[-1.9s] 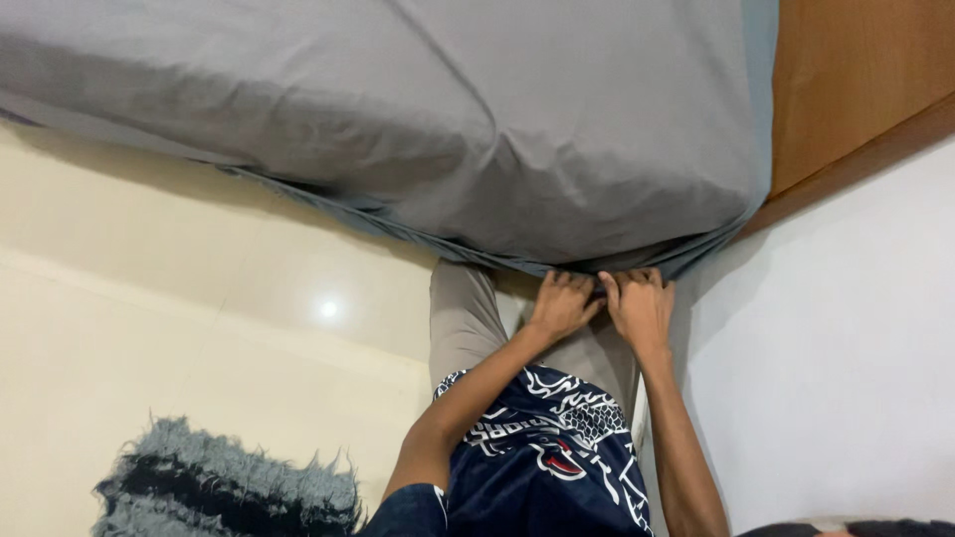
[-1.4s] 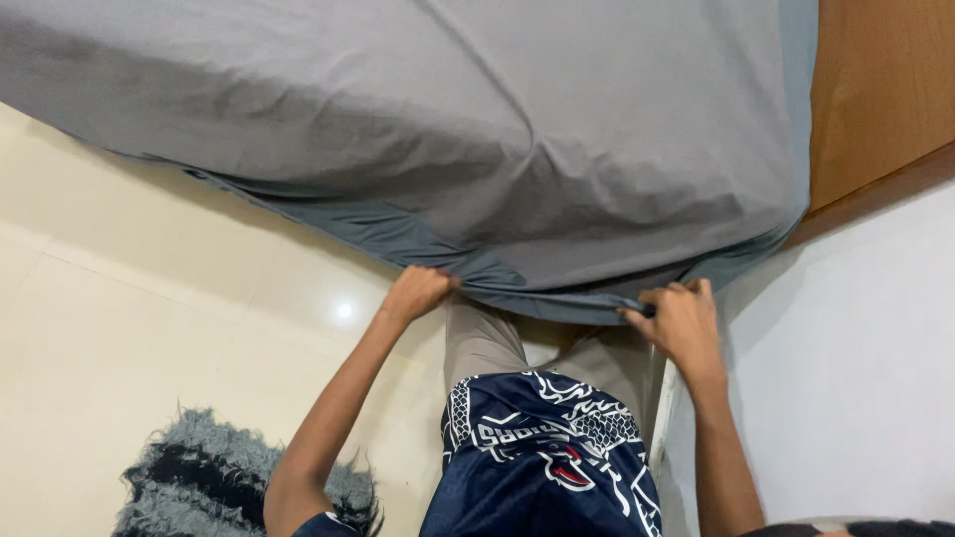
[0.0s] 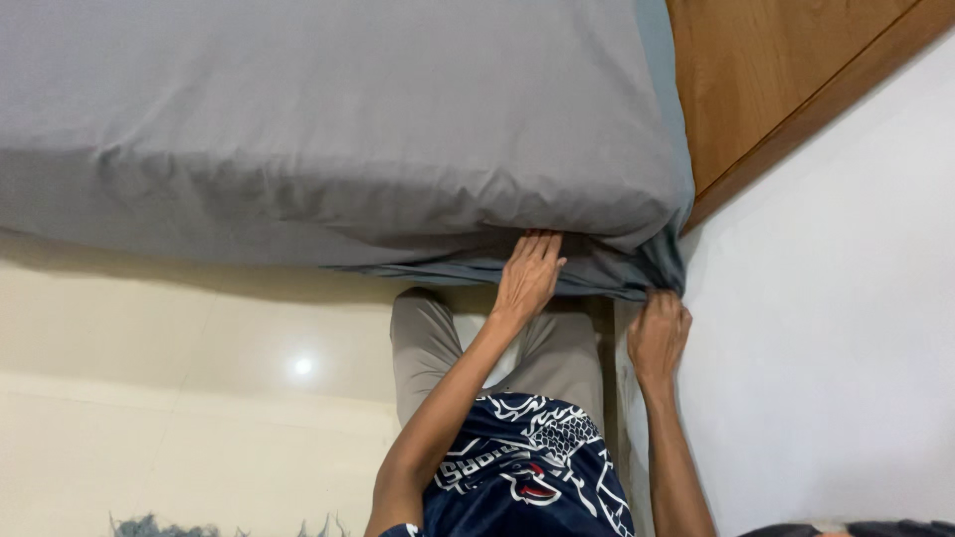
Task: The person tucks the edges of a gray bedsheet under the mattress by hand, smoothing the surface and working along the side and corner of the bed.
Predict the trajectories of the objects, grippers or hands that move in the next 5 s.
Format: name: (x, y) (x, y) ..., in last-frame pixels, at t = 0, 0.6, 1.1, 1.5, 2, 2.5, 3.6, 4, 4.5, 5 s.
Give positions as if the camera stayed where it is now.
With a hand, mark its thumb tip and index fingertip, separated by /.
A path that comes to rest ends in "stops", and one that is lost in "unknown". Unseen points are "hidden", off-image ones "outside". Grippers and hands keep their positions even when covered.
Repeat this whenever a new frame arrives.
gray bedsheet: (366, 134) (389, 117) (377, 120) (366, 108) (350, 114) (324, 147) (413, 149) (402, 158) (404, 143) (403, 129)
left hand: (564, 259)/(557, 227) (569, 261)/(562, 231) (559, 245)/(559, 222) (550, 249)/(553, 239) (552, 263)/(532, 245) (557, 250)/(522, 243) (456, 270)/(450, 266) (454, 288)/(427, 260) (390, 267)/(374, 239) (399, 267)/(392, 255)
right hand: (641, 309)/(650, 285) (585, 290)/(593, 260) (574, 255)/(588, 236) (559, 248)/(566, 240) (585, 238)/(590, 232) (547, 325)/(572, 274) (472, 280)/(468, 255) (473, 303)/(471, 255) (420, 288)/(388, 246) (409, 280)/(400, 254)

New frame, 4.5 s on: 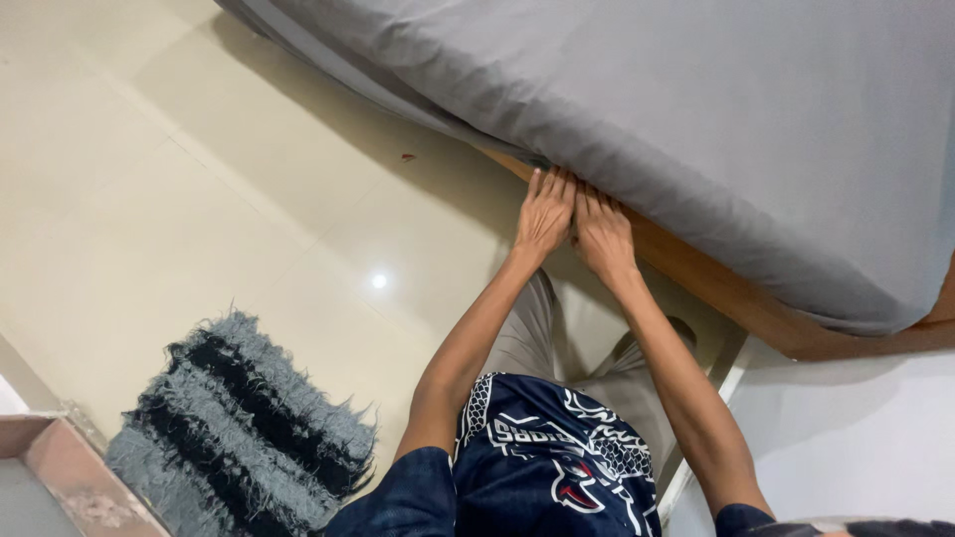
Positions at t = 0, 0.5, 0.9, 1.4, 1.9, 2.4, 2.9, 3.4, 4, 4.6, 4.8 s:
gray bedsheet: (664, 104) (660, 97) (666, 90) (651, 87) (670, 79) (562, 44) (604, 16) (572, 56) (557, 27) (542, 47) (495, 56)
left hand: (565, 204)/(568, 174) (561, 214)/(562, 201) (554, 223)/(541, 184) (523, 195)/(525, 156) (522, 174)/(523, 175) (619, 175)/(610, 142) (725, 177)/(753, 141) (622, 144)/(629, 108) (433, 11)/outside (477, 29)/(477, 2) (467, 12)/outside
right hand: (578, 236)/(582, 184) (568, 226)/(573, 202) (562, 234)/(584, 193) (541, 209)/(543, 165) (527, 196)/(537, 169) (763, 246)/(789, 226) (815, 207)/(818, 190) (686, 159)/(708, 139) (465, 52)/(499, 31) (473, 22)/(486, 8) (486, 12)/outside

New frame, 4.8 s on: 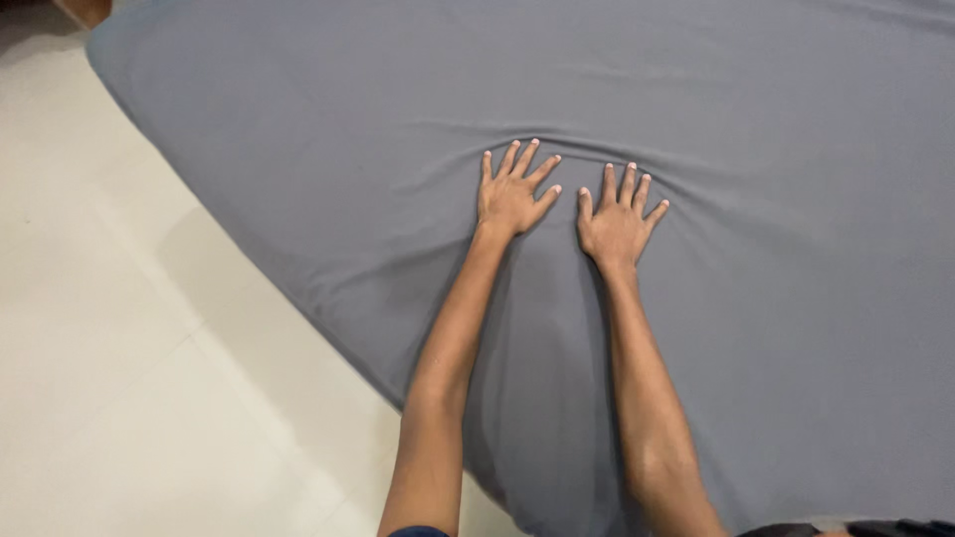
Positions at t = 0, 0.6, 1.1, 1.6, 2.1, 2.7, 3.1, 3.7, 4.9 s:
gray bedsheet: (582, 224) (545, 130) (543, 107) (513, 164) (416, 165) (421, 181) (428, 206) (513, 205) (585, 179)
left hand: (560, 190)/(557, 156) (566, 197)/(560, 162) (590, 215)/(586, 175) (619, 181)/(610, 148) (391, 247)/(404, 225) (290, 205)/(311, 168) (332, 247)/(328, 222) (521, 399)/(539, 357) (643, 407)/(692, 415)
right hand: (583, 193)/(614, 167) (585, 295)/(618, 265) (604, 289)/(636, 261) (609, 230)/(631, 202) (446, 281)/(475, 275) (381, 283)/(427, 264) (383, 347)/(404, 314) (546, 421)/(604, 408) outside

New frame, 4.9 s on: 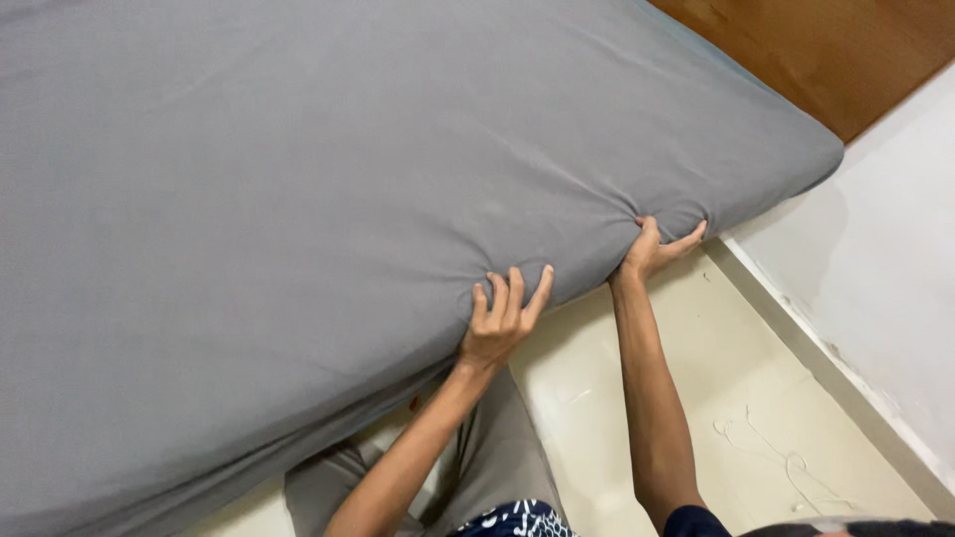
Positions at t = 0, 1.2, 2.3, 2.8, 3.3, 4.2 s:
gray bedsheet: (343, 209) (269, 293) (289, 290) (298, 284) (295, 278) (328, 293)
left hand: (527, 287)/(548, 261) (473, 381)/(478, 358) (485, 293)/(501, 271) (494, 279)/(496, 262) (431, 295)/(459, 279) (437, 250)/(454, 238)
right hand: (644, 222)/(708, 220) (515, 341)/(534, 318) (508, 300)/(522, 259) (498, 260)/(506, 256) (506, 265)/(502, 267) (510, 241)/(498, 223)

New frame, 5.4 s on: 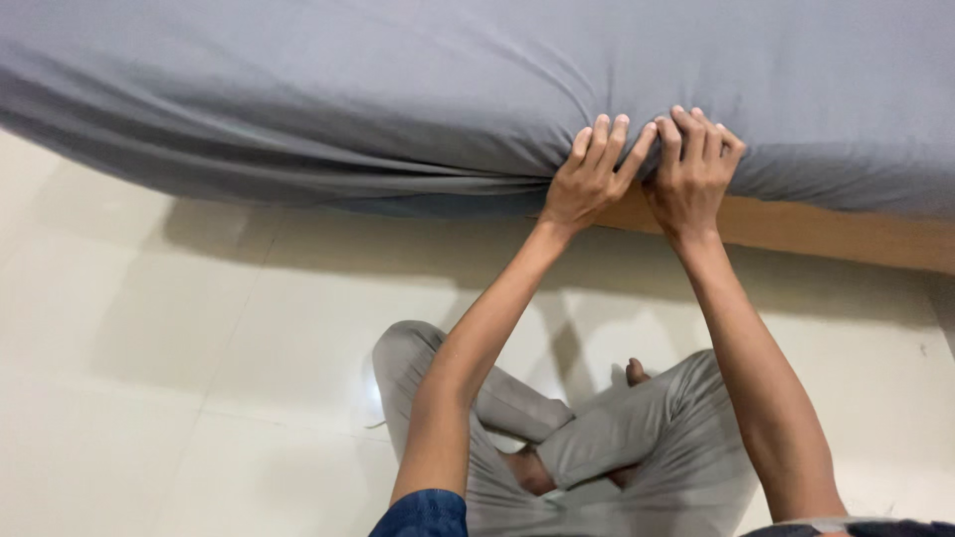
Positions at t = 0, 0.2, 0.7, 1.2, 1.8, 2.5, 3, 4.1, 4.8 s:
gray bedsheet: (477, 97) (485, 102) (493, 118) (507, 112) (502, 104) (521, 81) (516, 83) (517, 85) (534, 71)
left hand: (628, 152)/(650, 120) (633, 157)/(660, 114) (611, 138)/(642, 106) (626, 144)/(654, 117) (624, 124)/(656, 94) (566, 151)/(588, 70) (561, 112)/(574, 77) (521, 106)/(556, 66) (514, 116)/(550, 62)
right hand: (664, 134)/(665, 119) (676, 149)/(679, 118) (657, 160)/(680, 105) (673, 125)/(675, 96) (630, 136)/(664, 110) (606, 159)/(649, 77) (597, 109)/(585, 83) (573, 117)/(562, 76) (576, 99)/(565, 66)

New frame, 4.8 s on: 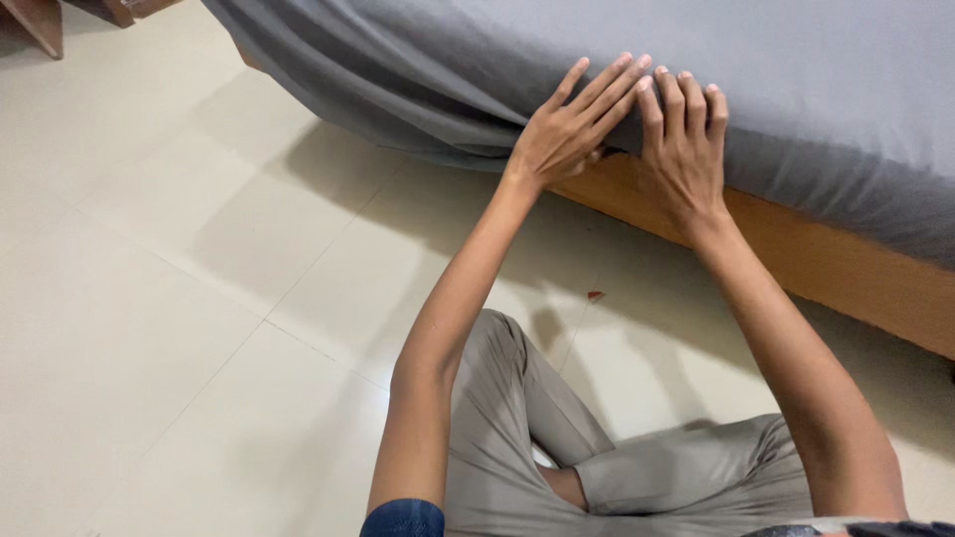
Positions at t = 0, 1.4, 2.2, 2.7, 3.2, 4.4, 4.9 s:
gray bedsheet: (619, 90) (613, 103) (618, 92) (618, 91) (614, 89) (596, 67) (607, 71)
left hand: (589, 133)/(638, 83) (629, 98)/(639, 75) (573, 136)/(608, 37) (567, 91)/(602, 46) (569, 74)/(592, 31) (535, 71)/(549, 26) (505, 91)/(555, 21)
right hand: (657, 127)/(652, 85) (667, 111)/(669, 77) (644, 100)/(635, 52) (620, 97)/(620, 60) (644, 103)/(635, 65) (558, 75)/(551, 43) (545, 117)/(557, 46)

